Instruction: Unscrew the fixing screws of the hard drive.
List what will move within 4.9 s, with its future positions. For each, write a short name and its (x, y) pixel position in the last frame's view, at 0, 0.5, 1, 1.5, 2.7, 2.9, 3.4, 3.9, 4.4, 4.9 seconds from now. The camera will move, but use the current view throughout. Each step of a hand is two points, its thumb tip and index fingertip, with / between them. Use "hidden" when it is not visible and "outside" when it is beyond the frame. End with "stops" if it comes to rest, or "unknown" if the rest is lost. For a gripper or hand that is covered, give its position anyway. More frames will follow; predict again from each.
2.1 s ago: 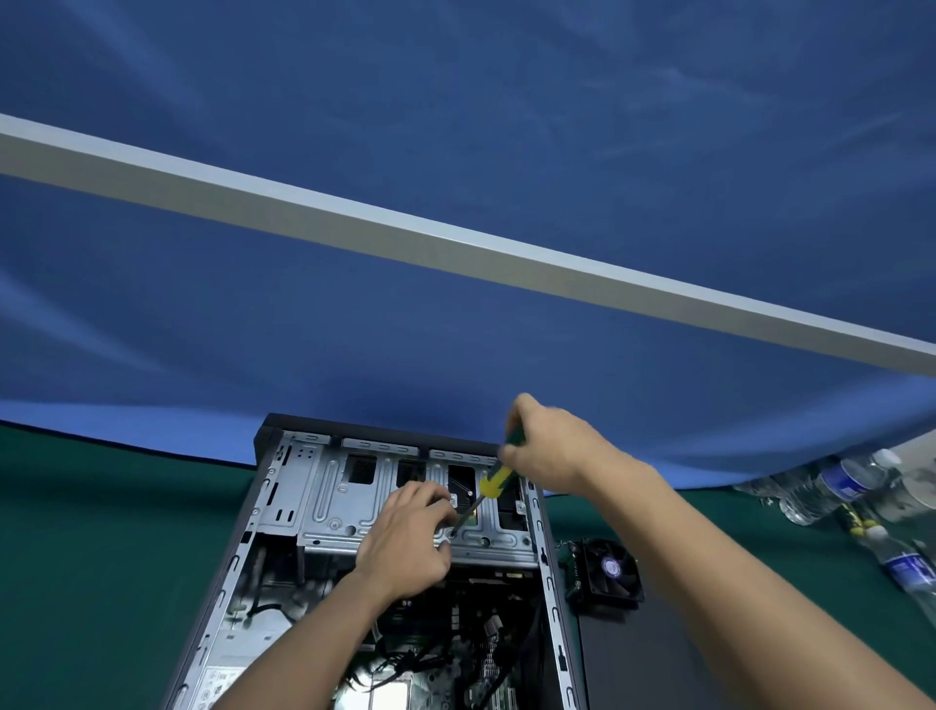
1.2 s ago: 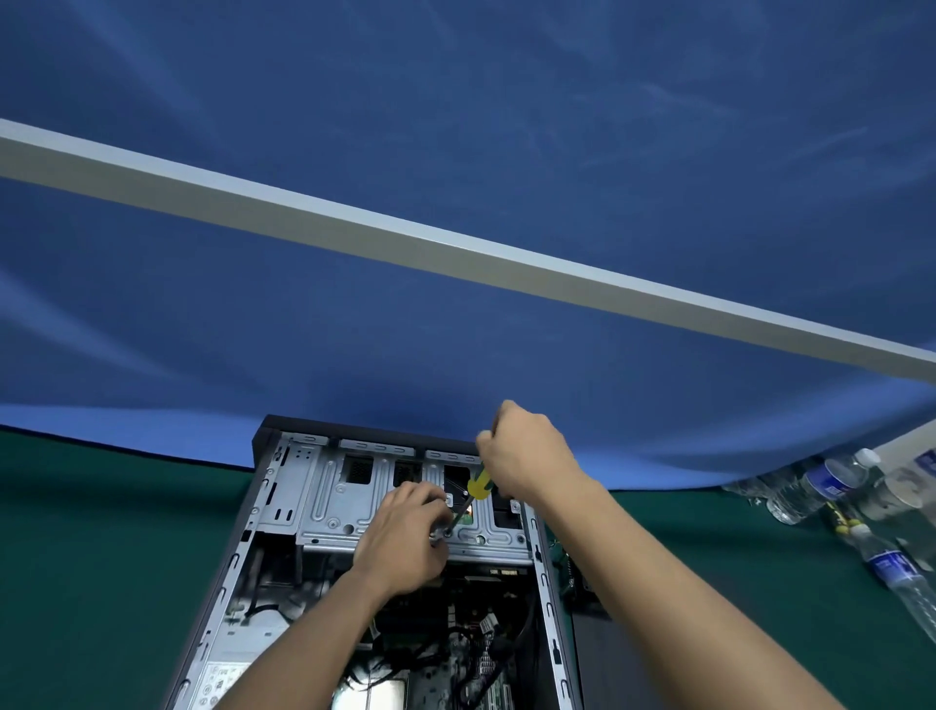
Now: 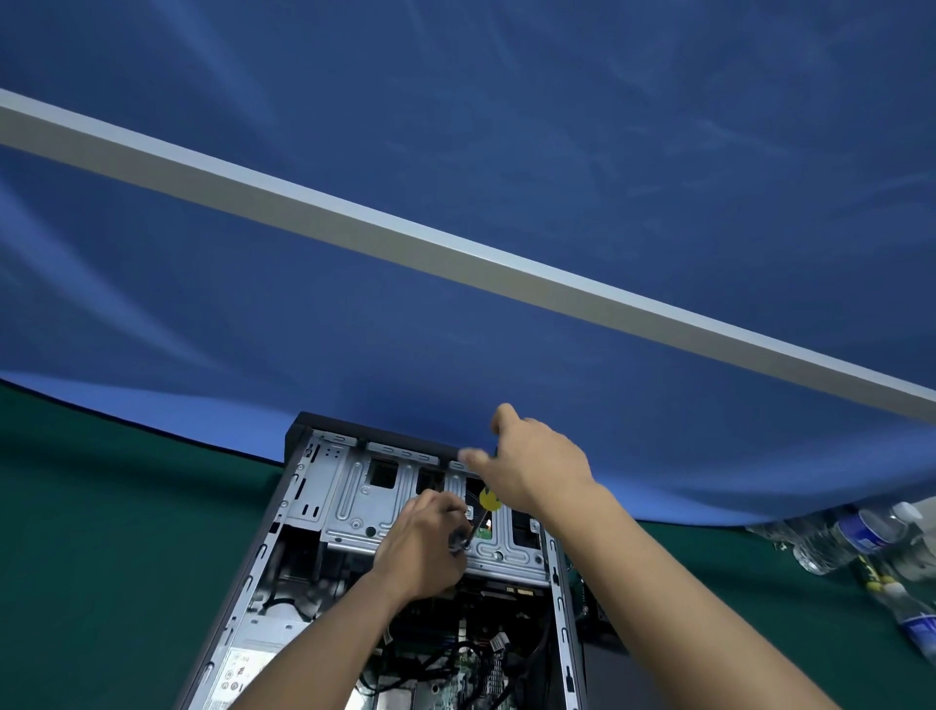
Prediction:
yellow and green screwdriver: (490, 499) (494, 497) (504, 498) (506, 500) (527, 534) (531, 556) (533, 572) (534, 569) (543, 570) (625, 576)
small silver screw: hidden hidden hidden hidden hidden hidden hidden hidden (471, 551) (590, 589)
left hand: (463, 542)/(471, 529) (465, 536)/(475, 526) (467, 536)/(476, 524) (477, 538)/(476, 523) (477, 533)/(475, 529) (479, 533)/(478, 524) (470, 561)/(473, 554) (477, 530)/(470, 524) (464, 534)/(473, 536) (581, 571)/(589, 577)
right hand: (480, 449)/(498, 429) (503, 457)/(505, 431) (523, 461)/(514, 438) (514, 460)/(510, 436) (541, 559)/(553, 532) (541, 579)/(550, 545) (524, 576)/(552, 578) (533, 588)/(552, 575) (546, 581)/(553, 573) (599, 577)/(615, 592)

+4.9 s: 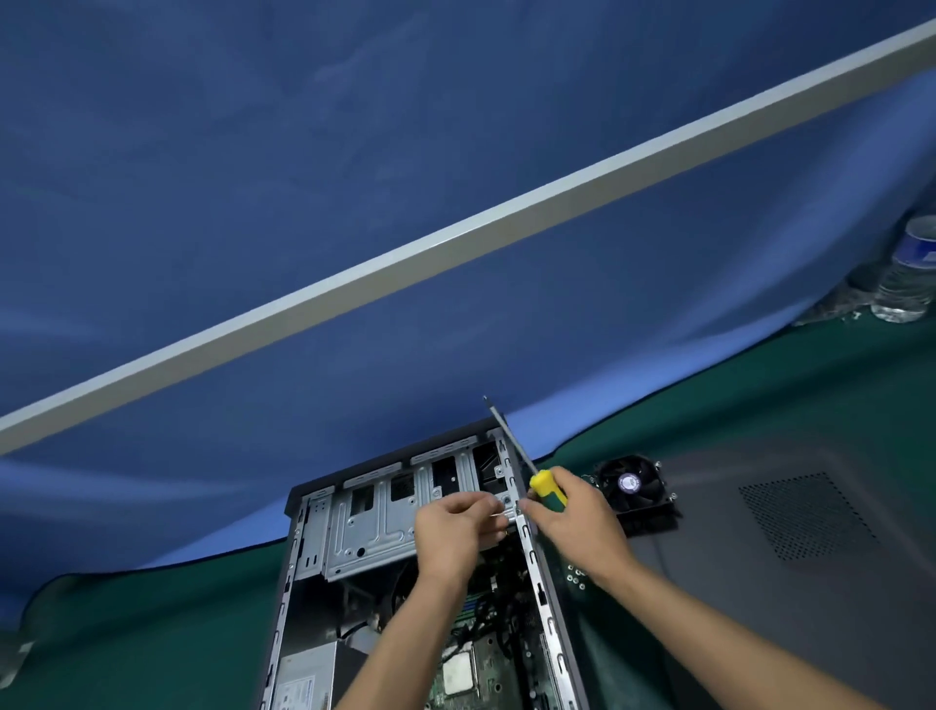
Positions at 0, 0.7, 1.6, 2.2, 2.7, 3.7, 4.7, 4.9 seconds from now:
yellow and green screwdriver: (543, 483) (585, 498) (600, 577) (604, 562) (565, 525) (423, 446) (387, 458) (389, 456)
small silver screw: (506, 514) (560, 524) hidden hidden hidden hidden hidden hidden
left hand: (494, 503)/(499, 505) (540, 505)/(549, 522) (538, 526)/(532, 539) (540, 518)/(534, 538) (548, 512)/(543, 491) (438, 491)/(426, 476) stops
right hand: (518, 497)/(536, 503) (563, 520)/(568, 529) (588, 587)/(595, 599) (593, 571)/(599, 584) (559, 537)/(577, 548) (425, 410)/(438, 411) (360, 434)/(373, 411) (369, 433)/(368, 416)

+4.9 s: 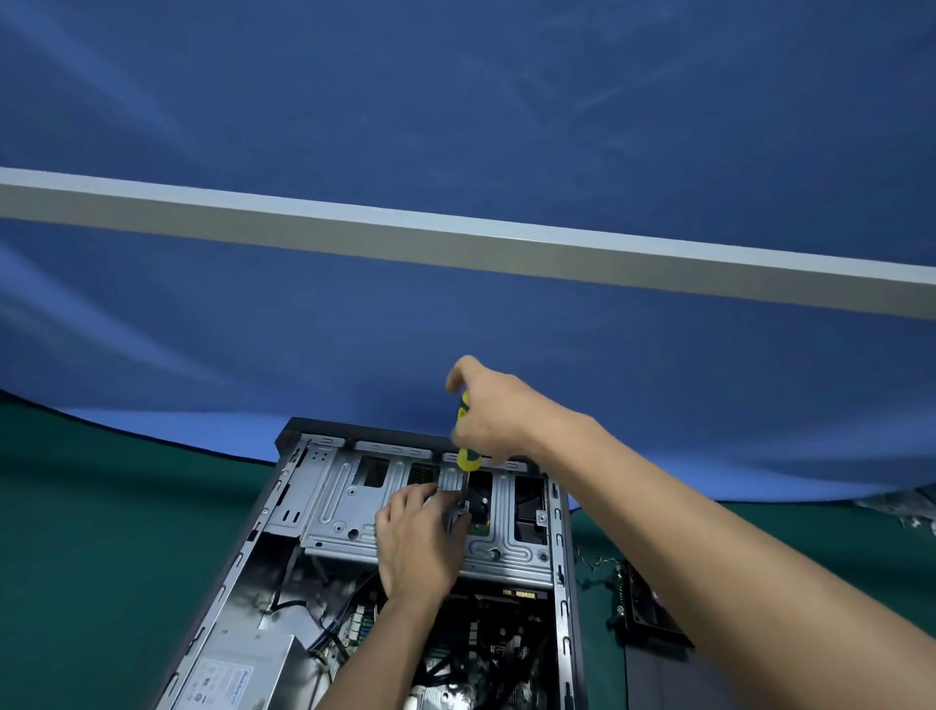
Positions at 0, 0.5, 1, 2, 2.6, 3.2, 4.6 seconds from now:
yellow and green screwdriver: (468, 458) (479, 460) (472, 462) (477, 456) (488, 462) (499, 460) (535, 527)
left hand: (469, 507)/(461, 485) (466, 507)/(461, 484) (466, 507)/(459, 483) (463, 504)/(460, 485) (459, 503)/(459, 487) (465, 502)/(462, 485) (462, 525)/(455, 521)
right hand: (460, 421)/(461, 399) (471, 409)/(482, 397) (444, 395)/(469, 403) (466, 413)/(477, 399) (478, 405)/(492, 398) (499, 401)/(514, 395) (561, 545)/(587, 513)

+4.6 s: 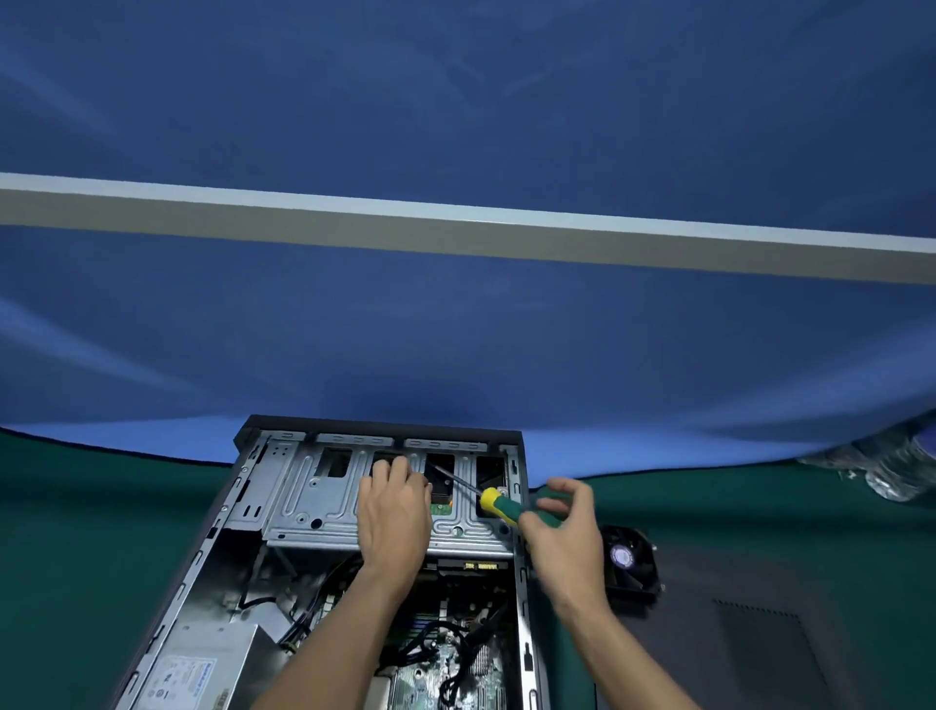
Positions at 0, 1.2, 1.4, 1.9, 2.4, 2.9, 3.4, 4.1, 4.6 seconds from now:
yellow and green screwdriver: (491, 501) (490, 511) (490, 512) (559, 516) (627, 560) (616, 558) (580, 618) (573, 619) (561, 636)
left hand: (425, 507)/(418, 503) (415, 488)/(417, 478) (411, 486)/(414, 490) (467, 500)/(475, 533) (577, 546)/(573, 584) (580, 545)/(574, 588) (556, 543)/(548, 569) stops
right hand: (517, 515)/(540, 483) (505, 534)/(518, 520) (503, 533)/(519, 521) (548, 558)/(555, 555) (586, 573)/(594, 584) (581, 573)/(586, 585) (564, 628)/(565, 643) (561, 623)/(566, 646) (552, 620)/(567, 645)

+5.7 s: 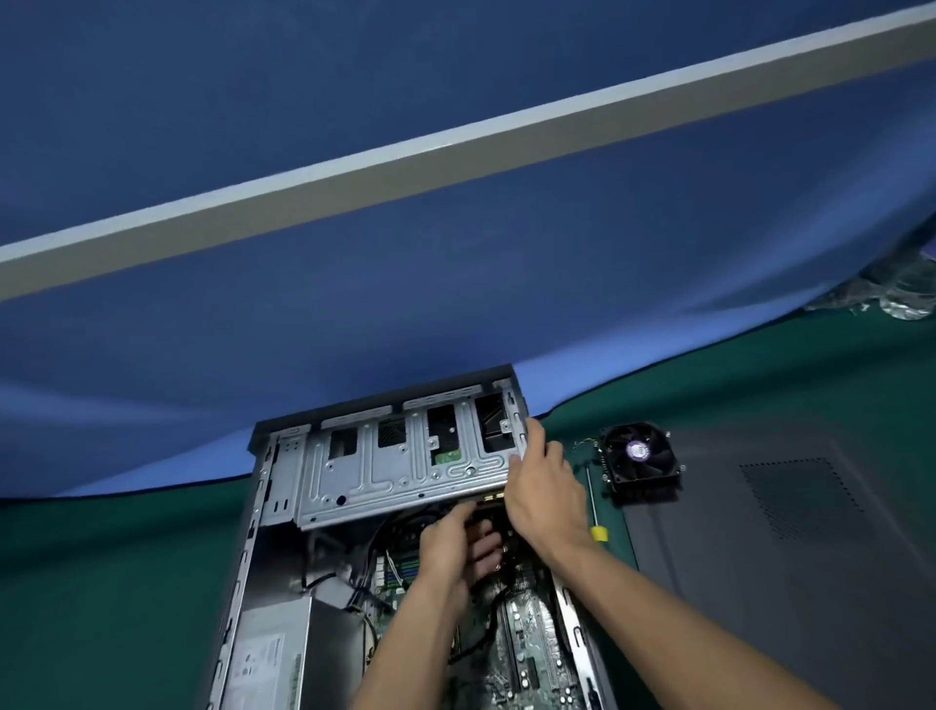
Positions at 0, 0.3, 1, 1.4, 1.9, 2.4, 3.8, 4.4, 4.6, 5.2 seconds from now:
yellow and green screwdriver: (600, 533) (600, 533) hidden hidden hidden hidden (585, 488) (557, 412) (543, 413) (522, 424)
left hand: (474, 504)/(484, 511) (489, 506)/(483, 496) (503, 486)/(502, 495) (503, 492)/(477, 506) (506, 501)/(494, 498) (492, 473)/(496, 479) (510, 469)/(510, 483) (509, 466)/(499, 487) stops
right hand: (514, 448)/(530, 414) (517, 446)/(525, 415) (540, 443)/(536, 438) (542, 443)/(536, 450) (539, 440)/(536, 445) (536, 441)/(534, 442) (591, 493)/(586, 503) (567, 374)/(590, 379) (564, 360)/(580, 366) (537, 371)/(553, 379)

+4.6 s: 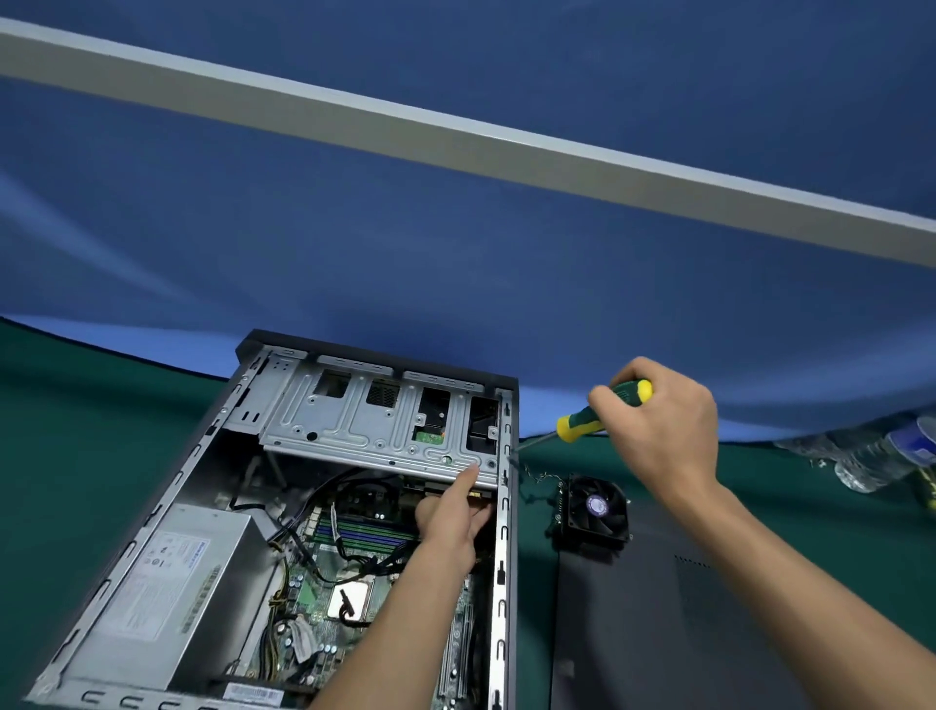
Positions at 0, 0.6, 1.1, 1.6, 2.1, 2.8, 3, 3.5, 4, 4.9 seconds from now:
yellow and green screwdriver: (569, 429) (540, 433) (518, 407) (515, 401) (500, 406) (503, 408) (502, 406) (510, 407) stops
left hand: (483, 469)/(463, 488) (485, 470)/(461, 485) (484, 470)/(465, 483) (486, 472)/(469, 485) (486, 471)/(470, 486) (474, 464)/(465, 503) (472, 470)/(466, 505) (481, 466)/(480, 457) (473, 455)/(485, 453) (474, 459)/(486, 450)
right hand: (601, 391)/(608, 403) (564, 392)/(577, 405) (515, 320)/(556, 355) (534, 337)/(552, 348) (493, 356)/(507, 349) (484, 343)/(514, 348) (498, 354)/(509, 347) (506, 347)/(514, 340) (506, 338)/(526, 340) (507, 352)/(510, 336)

